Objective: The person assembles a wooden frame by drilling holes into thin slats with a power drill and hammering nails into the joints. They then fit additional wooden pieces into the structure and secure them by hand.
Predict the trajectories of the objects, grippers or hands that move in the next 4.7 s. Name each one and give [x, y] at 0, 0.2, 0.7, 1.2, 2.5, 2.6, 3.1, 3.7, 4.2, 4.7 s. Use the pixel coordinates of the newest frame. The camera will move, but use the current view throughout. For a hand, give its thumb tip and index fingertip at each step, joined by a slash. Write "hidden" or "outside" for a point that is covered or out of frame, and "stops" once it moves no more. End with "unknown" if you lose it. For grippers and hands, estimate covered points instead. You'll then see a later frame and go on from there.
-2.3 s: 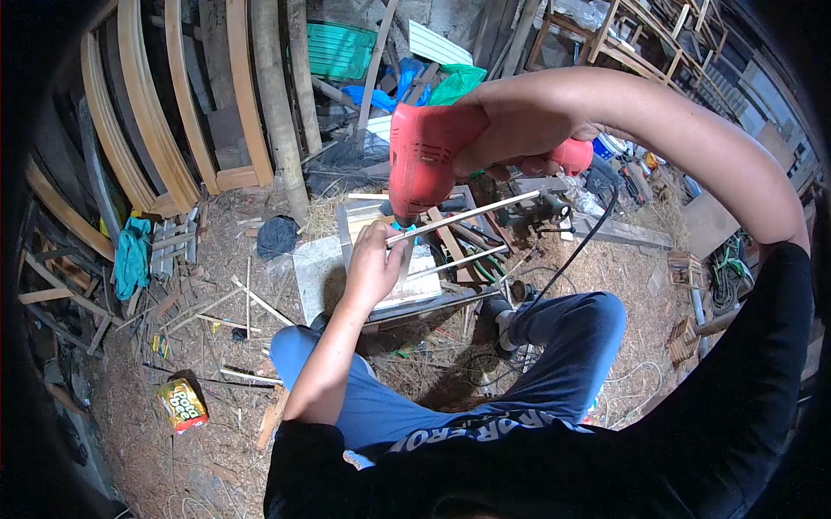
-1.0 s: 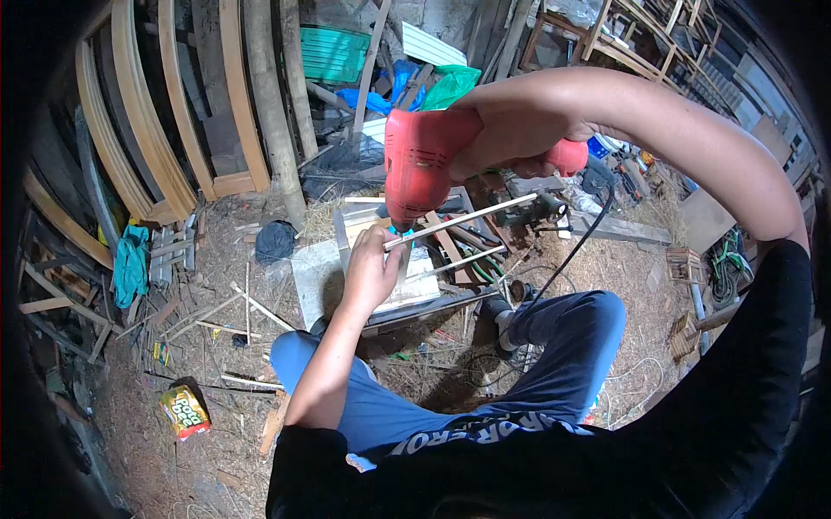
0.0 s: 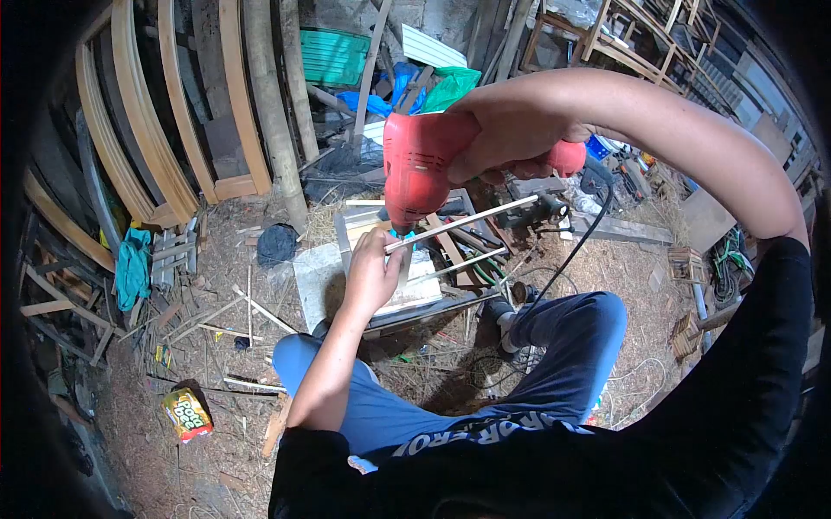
red power drill: [428, 153] [428, 154] [429, 154] [438, 150] [582, 213] [574, 221] [546, 272] [536, 280] stops
wooden slat frame: [445, 227] [445, 228] [445, 228] [446, 230] [476, 190] [492, 185] [518, 174] [512, 177] [504, 166] [486, 154]
left hand: [399, 249]/[391, 246] [399, 249]/[391, 246] [399, 249]/[391, 245] [400, 253]/[392, 248] [419, 212]/[413, 212] [441, 200]/[436, 200] [486, 181]/[482, 180] [488, 182]/[482, 183] [480, 175]/[474, 177] [466, 167]/[459, 169]
right hand: [456, 183]/[468, 180] [457, 183]/[471, 181] [456, 186]/[467, 183] [469, 177]/[463, 176] [599, 221]/[589, 224] [586, 227]/[574, 230] [551, 270]/[544, 267] [537, 277]/[531, 275] [529, 280]/[531, 280] [497, 267]/[497, 269]

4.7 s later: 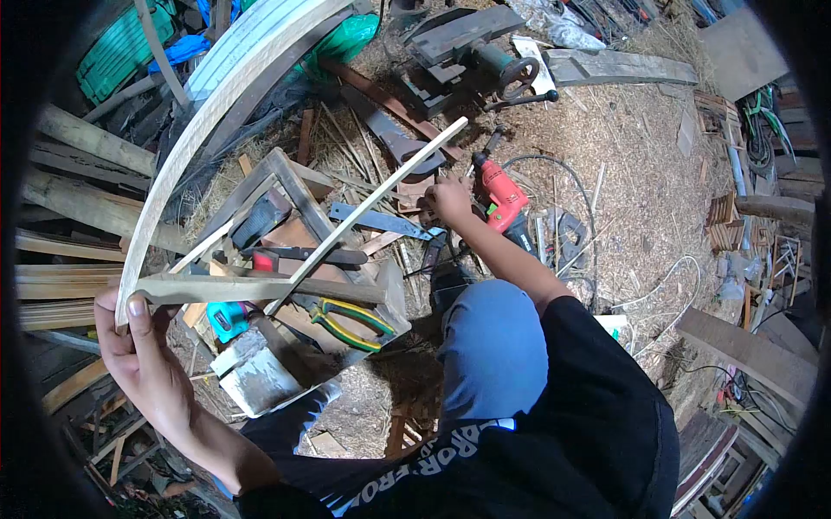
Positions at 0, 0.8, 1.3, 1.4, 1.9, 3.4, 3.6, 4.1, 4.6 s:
wooden slat frame: [197, 130] [216, 141] [219, 147] [222, 150] [224, 158] [174, 293] [165, 345] [178, 418] [173, 441]
small nail: hidden hidden hidden hidden hidden [456, 171] [450, 185] [171, 497] [158, 479]
left hand: [130, 301]/[136, 293] [139, 292]/[143, 293] [137, 294]/[143, 296] [137, 295]/[142, 296] [140, 306]/[140, 307] [140, 411]/[137, 411] [155, 432]/[153, 432] [175, 442]/[169, 439] [177, 449]/[171, 444]
right hand: [429, 198]/[432, 199] [438, 198]/[435, 192] [436, 199]/[436, 194] [431, 197]/[433, 195] [427, 195]/[428, 192] [461, 171]/[459, 164] [469, 182]/[459, 166] [182, 505]/[171, 500] [162, 483]/[157, 478]

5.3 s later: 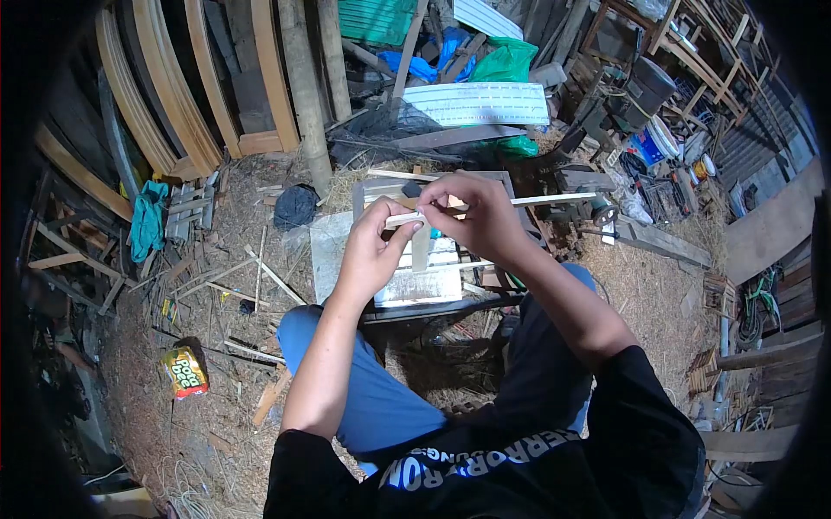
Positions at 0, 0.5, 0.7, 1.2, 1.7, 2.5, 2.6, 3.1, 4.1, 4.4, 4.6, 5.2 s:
wooden slat frame: [435, 214] [436, 214] [436, 214] [440, 215] [443, 213] [473, 209] [472, 207] [457, 198] [465, 208] [465, 212] [469, 216] [471, 219]
wooden-handled hammer: hidden hidden hidden hidden hidden hidden hidden [519, 199] [520, 177] [570, 175] [605, 166] [489, 152]
left hand: [413, 226]/[409, 217] [415, 226]/[409, 218] [415, 225]/[409, 217] [418, 226]/[411, 218] [417, 226]/[410, 217] [412, 225]/[408, 220] [409, 224]/[405, 219] [392, 220]/[386, 217] [396, 229]/[392, 223] [400, 232]/[395, 225] [409, 234]/[403, 227] [420, 232]/[415, 223]
right hand: [425, 214]/[425, 204] [426, 217]/[425, 207] [427, 219]/[425, 209] [430, 220]/[429, 210] [430, 219]/[432, 204] [530, 213]/[534, 197] [530, 229]/[533, 217] [506, 229]/[508, 222] [539, 202]/[543, 197] [577, 195]/[581, 197] [611, 194]/[608, 200] [501, 207]/[507, 207]

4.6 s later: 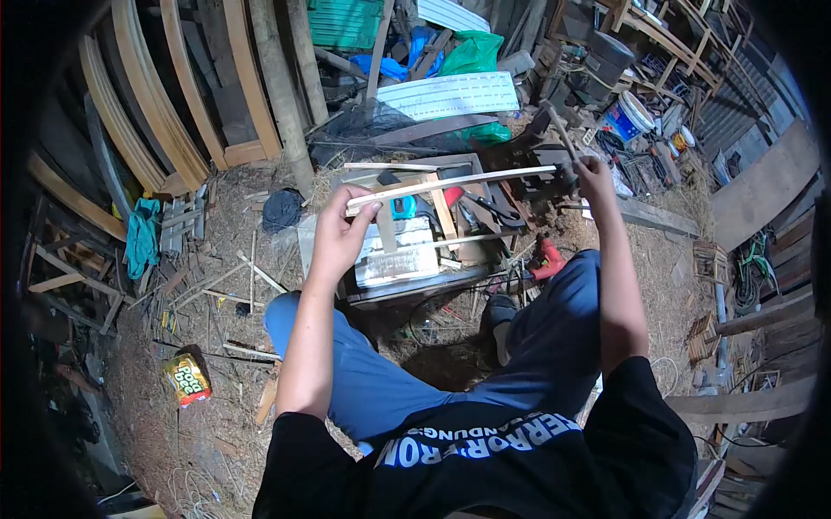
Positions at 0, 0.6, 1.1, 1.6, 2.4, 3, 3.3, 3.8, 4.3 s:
wooden slat frame: [428, 186] [431, 188] [413, 190] [413, 191] [421, 190] [423, 188] [433, 186] stops
wooden-handled hammer: [564, 135] [436, 124] [390, 138] [383, 147] [382, 148] [383, 148] [425, 122] [459, 167] [440, 196]
right hand: [572, 159]/[572, 167] [452, 170]/[459, 171] [412, 190]/[419, 178] [407, 196]/[413, 184] [406, 195]/[414, 184] [407, 194]/[413, 183] [455, 176]/[450, 164] [515, 228]/[500, 224] [503, 247]/[507, 276]

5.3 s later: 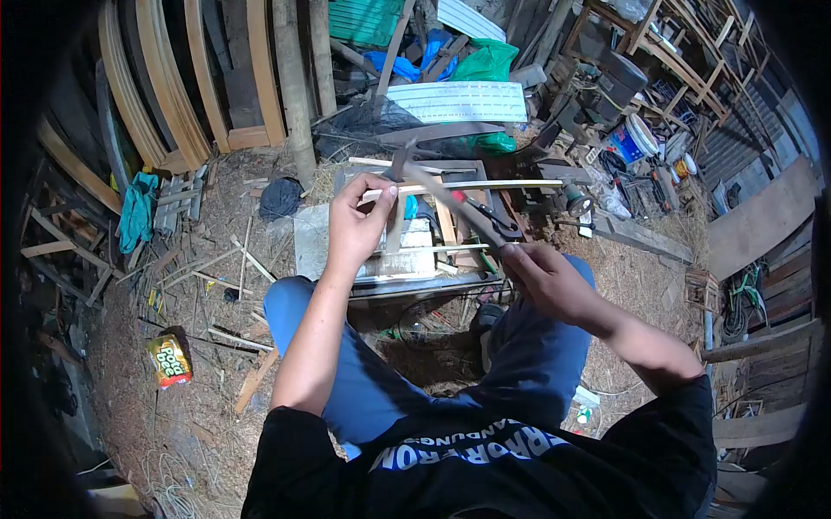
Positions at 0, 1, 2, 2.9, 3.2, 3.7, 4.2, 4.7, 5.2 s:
wooden-handled hammer: [448, 201] [447, 188] [452, 177] [449, 195] [455, 171] [442, 202] [455, 176] [459, 160] [451, 172]
left hand: [392, 190]/[389, 192] [392, 191]/[389, 192] [392, 194]/[389, 194] [391, 193]/[390, 194] [392, 193]/[389, 195] [391, 193]/[388, 194] [393, 194]/[389, 196] [392, 200]/[390, 193] [394, 207]/[390, 192]
right hand: [505, 244]/[508, 279] [509, 241]/[512, 278] [513, 237]/[514, 273] [509, 243]/[514, 276] [513, 238]/[513, 274] [507, 244]/[513, 282] [512, 240]/[513, 276] [518, 214]/[517, 253] [514, 224]/[508, 255]

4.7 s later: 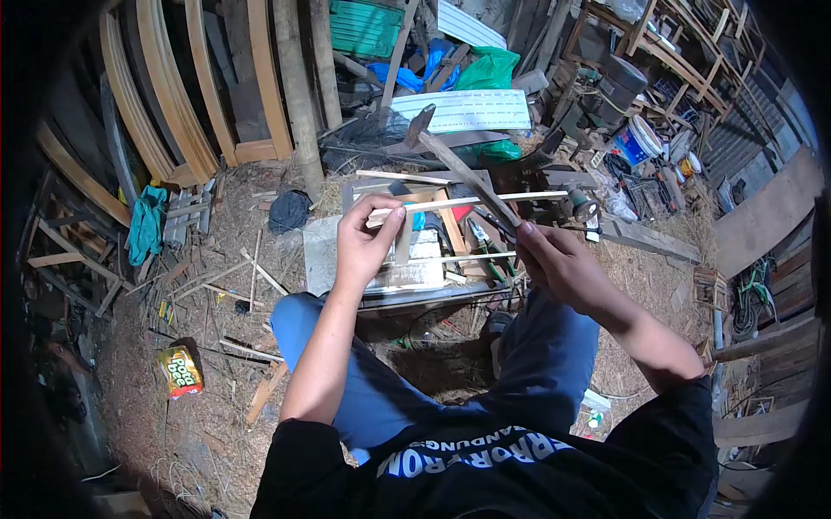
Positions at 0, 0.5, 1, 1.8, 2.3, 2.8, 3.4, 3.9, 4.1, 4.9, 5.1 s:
wooden-handled hammer: [464, 174] [456, 185] [453, 213] [462, 193] [456, 219] [460, 193] [455, 209] [469, 158] [456, 208] [457, 194] [464, 173]
right hand: [522, 224]/[523, 262] [519, 234]/[514, 265] [516, 255]/[521, 291] [520, 255]/[521, 292] [515, 257]/[519, 291] [520, 247]/[523, 281] [515, 250]/[522, 286] [531, 234]/[531, 276] [517, 248]/[521, 283] [521, 240]/[527, 278] [521, 238]/[526, 279]

